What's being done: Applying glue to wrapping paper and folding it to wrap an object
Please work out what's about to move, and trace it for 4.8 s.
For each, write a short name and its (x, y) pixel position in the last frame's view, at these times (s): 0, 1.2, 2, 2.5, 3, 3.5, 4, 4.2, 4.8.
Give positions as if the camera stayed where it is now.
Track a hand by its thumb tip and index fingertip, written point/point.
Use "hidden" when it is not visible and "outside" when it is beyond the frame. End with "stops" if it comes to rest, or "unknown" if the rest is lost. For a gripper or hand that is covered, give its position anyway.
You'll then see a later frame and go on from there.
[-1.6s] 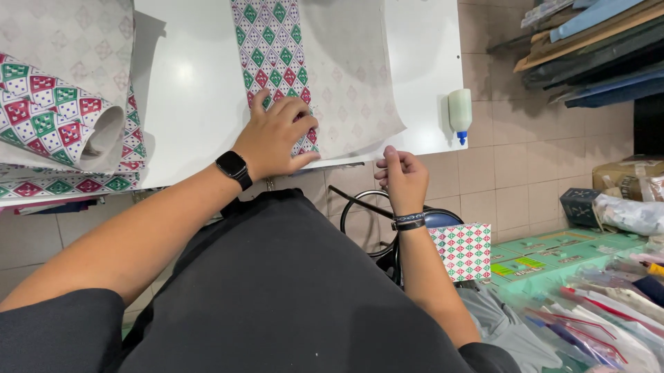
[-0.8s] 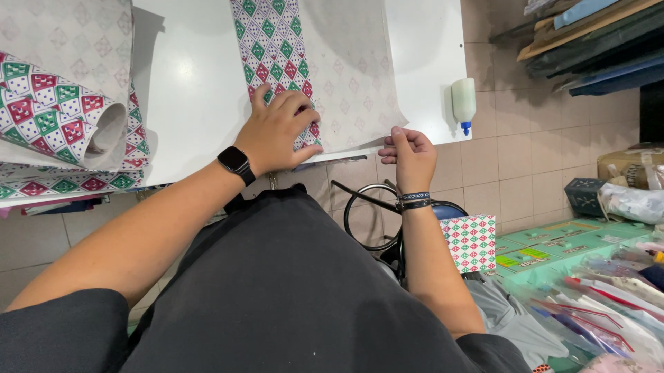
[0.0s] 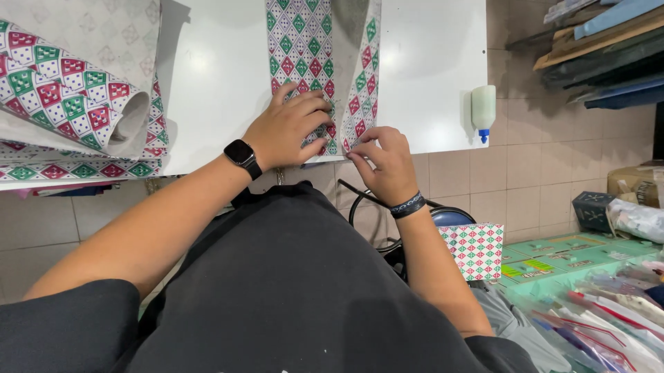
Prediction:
folded sheet of red and green dice-patterned wrapping paper: (324, 68) (320, 69) (319, 68) (315, 65) (313, 59) (314, 59) (313, 59) (316, 60) (289, 61)
left hand: (326, 141)/(327, 123) (324, 148)/(324, 146) (332, 150)/(323, 146) (330, 151)/(339, 138) (330, 153)/(342, 139) (327, 145)/(340, 142) (329, 150)/(345, 143) (329, 154)/(345, 142) (291, 118)/(278, 111)
right hand: (350, 151)/(354, 151) (343, 167)/(338, 138) (348, 191)/(350, 137) (360, 172)/(358, 131) (372, 126)/(359, 97) (363, 51)/(352, 19) (350, 13)/outside (343, 12)/outside (321, 136)/(326, 85)

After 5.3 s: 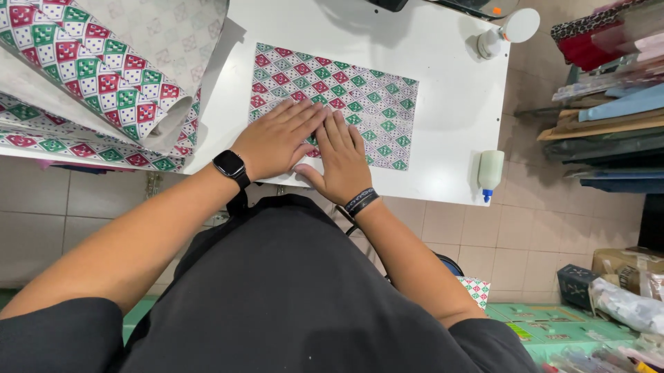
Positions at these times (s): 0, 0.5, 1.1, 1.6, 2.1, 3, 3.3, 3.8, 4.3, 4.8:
folded sheet of red and green dice-patterned wrapping paper: (332, 108) (332, 105) (332, 105) (331, 105) (327, 108) (330, 105) (330, 104) (330, 107) (374, 129) (375, 129)
left hand: (314, 145)/(325, 112) (319, 154)/(311, 102) (305, 154)/(285, 84) (298, 151)/(277, 86) (314, 143)/(314, 95) (317, 103)/(293, 47) (314, 91)/(284, 34) (302, 99)/(266, 40) (286, 190)/(268, 127) (301, 114)/(261, 53)
right hand: (294, 170)/(318, 119) (335, 148)/(365, 114) (352, 158)/(390, 119) (380, 158)/(409, 127) (346, 149)/(353, 118) (348, 124)/(380, 90) (350, 124)/(383, 91) (358, 129)/(394, 97) (396, 143)/(428, 107) (399, 142)/(429, 106)

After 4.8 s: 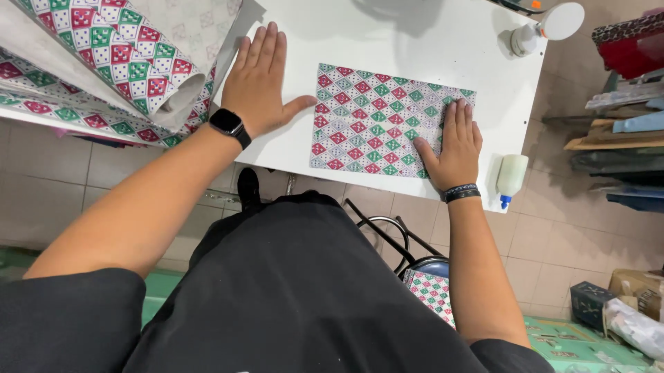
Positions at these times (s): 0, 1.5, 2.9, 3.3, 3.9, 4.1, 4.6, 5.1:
folded sheet of red and green dice-patterned wrapping paper: (392, 122) (411, 110) stops
left hand: (316, 101)/(280, 35) (322, 90)/(274, 29) (329, 95)/(288, 33) (322, 95)/(280, 41) (312, 65)/(273, 20) (316, 129)/(299, 72) (332, 106)/(297, 50) (327, 85)/(283, 30)
right hand: (417, 138)/(453, 102) (431, 128)/(471, 96) stops

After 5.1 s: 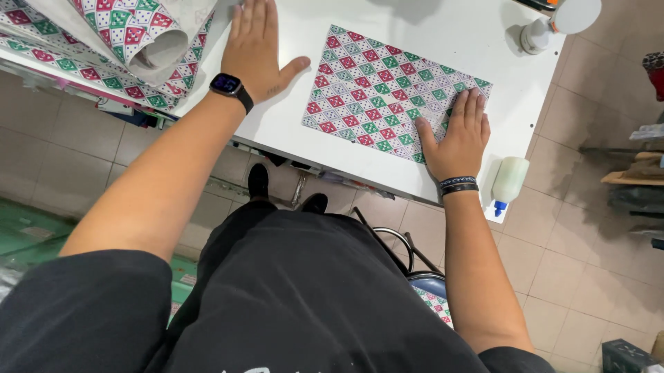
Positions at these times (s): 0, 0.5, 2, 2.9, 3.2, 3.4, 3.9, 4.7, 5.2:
left hand: (309, 62)/(272, 6) (304, 60)/(273, 7) (151, 197)/(168, 207) (122, 229)/(133, 239) (128, 236)/(131, 252) (134, 233)/(144, 238) (112, 221)/(124, 223) outside outside
right hand: (419, 120)/(464, 92) (421, 121)/(465, 93) (202, 99)/(215, 26) (221, 153)/(198, 96) (208, 87)/(221, 14) (209, 211)/(180, 158) (175, 120)/(205, 56) (51, 158)/(58, 127) outside

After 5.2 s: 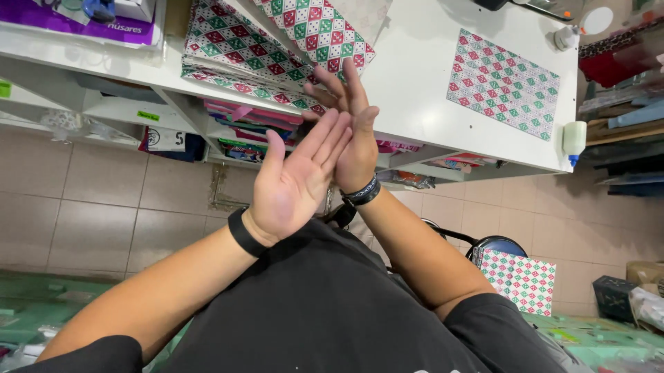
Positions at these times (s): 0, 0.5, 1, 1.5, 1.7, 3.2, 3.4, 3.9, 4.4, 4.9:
folded sheet of red and green dice-patterned wrapping paper: (504, 84) (504, 84) (504, 84) (504, 84) (507, 91) (486, 113) (484, 113) (484, 111) (487, 109) (497, 117)
left hand: (272, 135)/(338, 114) (276, 119)/(336, 63) (487, 183)/(502, 63) (469, 133)/(486, 82) (479, 106)/(474, 70) (495, 100)/(471, 61) (486, 93)/(458, 55) (479, 90)/(451, 51) (467, 97)/(441, 60) (444, 150)/(441, 140)
right hand: (375, 114)/(351, 66) (325, 178)/(332, 126) (459, 159)/(458, 99) (596, 115)/(549, 90) (530, 154)/(519, 149) (493, 119)/(513, 91) (493, 120)/(513, 92) (507, 111)/(533, 93) (517, 110)/(544, 98) (510, 124)/(534, 103)

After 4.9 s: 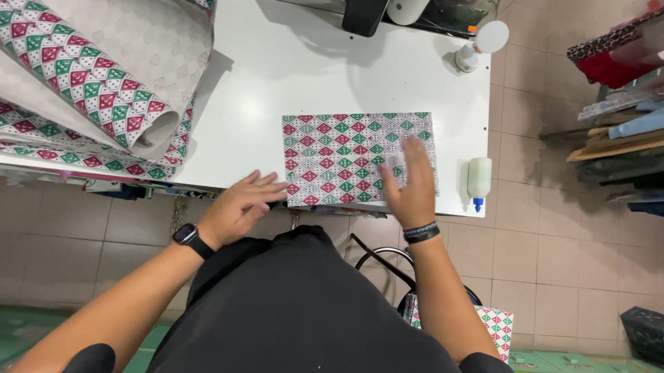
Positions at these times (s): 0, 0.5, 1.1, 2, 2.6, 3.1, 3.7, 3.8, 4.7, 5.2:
folded sheet of red and green dice-patterned wrapping paper: (360, 159) (358, 161) (345, 183) (444, 319) (448, 329) (454, 330) (462, 333) (467, 332) (445, 332) (444, 330)
left hand: (274, 207)/(289, 190) (248, 83)/(256, 81) (219, 165)/(240, 168) (249, 186)/(253, 179) (302, 178)/(296, 182) (295, 175)/(287, 180) (291, 173)/(284, 178) (288, 173)/(282, 176) (297, 174)/(282, 187) (307, 182)/(288, 196)
right hand: (377, 167)/(401, 141) (326, 200)/(316, 211) (331, 235)/(324, 237) (422, 362)/(428, 362) (434, 361)/(429, 365) (422, 351)/(423, 368) (454, 349)/(456, 360) (475, 335)/(481, 343) (502, 308)/(493, 311) (532, 344)/(520, 360)

